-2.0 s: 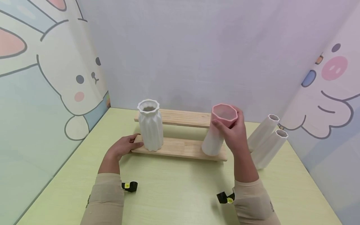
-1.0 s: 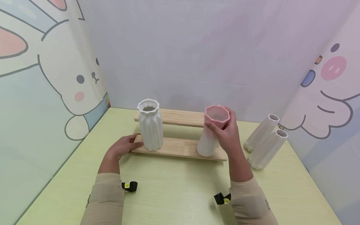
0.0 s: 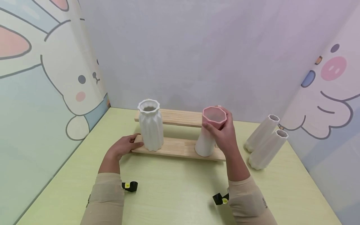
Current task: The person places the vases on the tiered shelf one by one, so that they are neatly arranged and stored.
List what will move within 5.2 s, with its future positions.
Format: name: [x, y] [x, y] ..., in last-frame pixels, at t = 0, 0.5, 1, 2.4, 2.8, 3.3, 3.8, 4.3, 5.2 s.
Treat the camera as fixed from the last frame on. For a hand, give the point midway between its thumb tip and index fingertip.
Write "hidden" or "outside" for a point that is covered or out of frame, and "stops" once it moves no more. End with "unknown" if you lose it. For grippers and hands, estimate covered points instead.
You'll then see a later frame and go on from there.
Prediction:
right hand: [212, 115] [212, 114] [212, 114] [212, 113] [212, 114] [220, 110] [233, 107] [253, 107] [298, 120]

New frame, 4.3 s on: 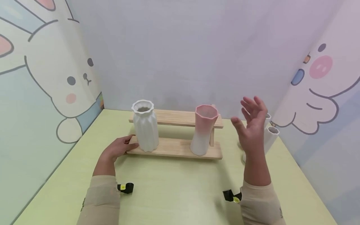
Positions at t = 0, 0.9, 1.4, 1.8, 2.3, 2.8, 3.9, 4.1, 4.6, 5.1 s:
slim white tapered vase: [267, 141] [267, 141] [267, 141] [261, 148] [261, 148] [260, 148] [252, 145] [249, 145] [241, 145] [236, 146]
right hand: [246, 106] [289, 118] [276, 123] [268, 127] [265, 130] [265, 129] [255, 127] [252, 126] [242, 128] [236, 129]

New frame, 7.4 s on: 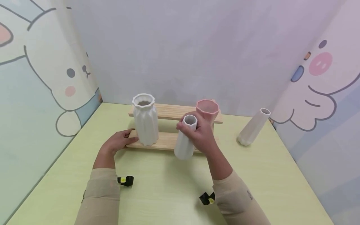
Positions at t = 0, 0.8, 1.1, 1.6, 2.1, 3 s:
slim white tapered vase: [186, 138] [177, 130] [174, 123] [173, 117] [173, 106] [168, 94]
right hand: [180, 125] [171, 113] [168, 105] [166, 97] [167, 84] [162, 70]

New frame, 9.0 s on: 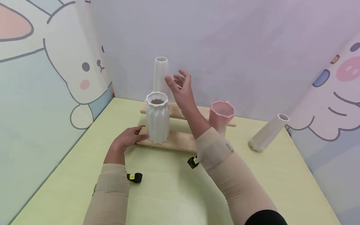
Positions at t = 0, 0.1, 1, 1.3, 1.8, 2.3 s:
right hand: [173, 71] [175, 73] [186, 94] [187, 102] [192, 117] [202, 127]

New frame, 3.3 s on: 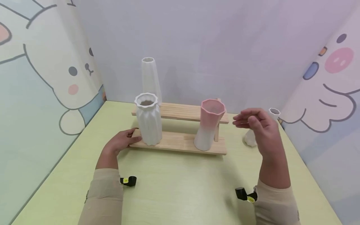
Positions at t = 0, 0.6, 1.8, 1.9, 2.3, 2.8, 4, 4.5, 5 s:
slim white tapered vase: [254, 134] [254, 134] [261, 128] [261, 128] [262, 128] [266, 125] [267, 121] [261, 121] [257, 121]
right hand: [247, 116] [285, 105] [269, 114] [269, 115] [270, 114] [274, 112] [275, 106] [266, 105] [261, 105]

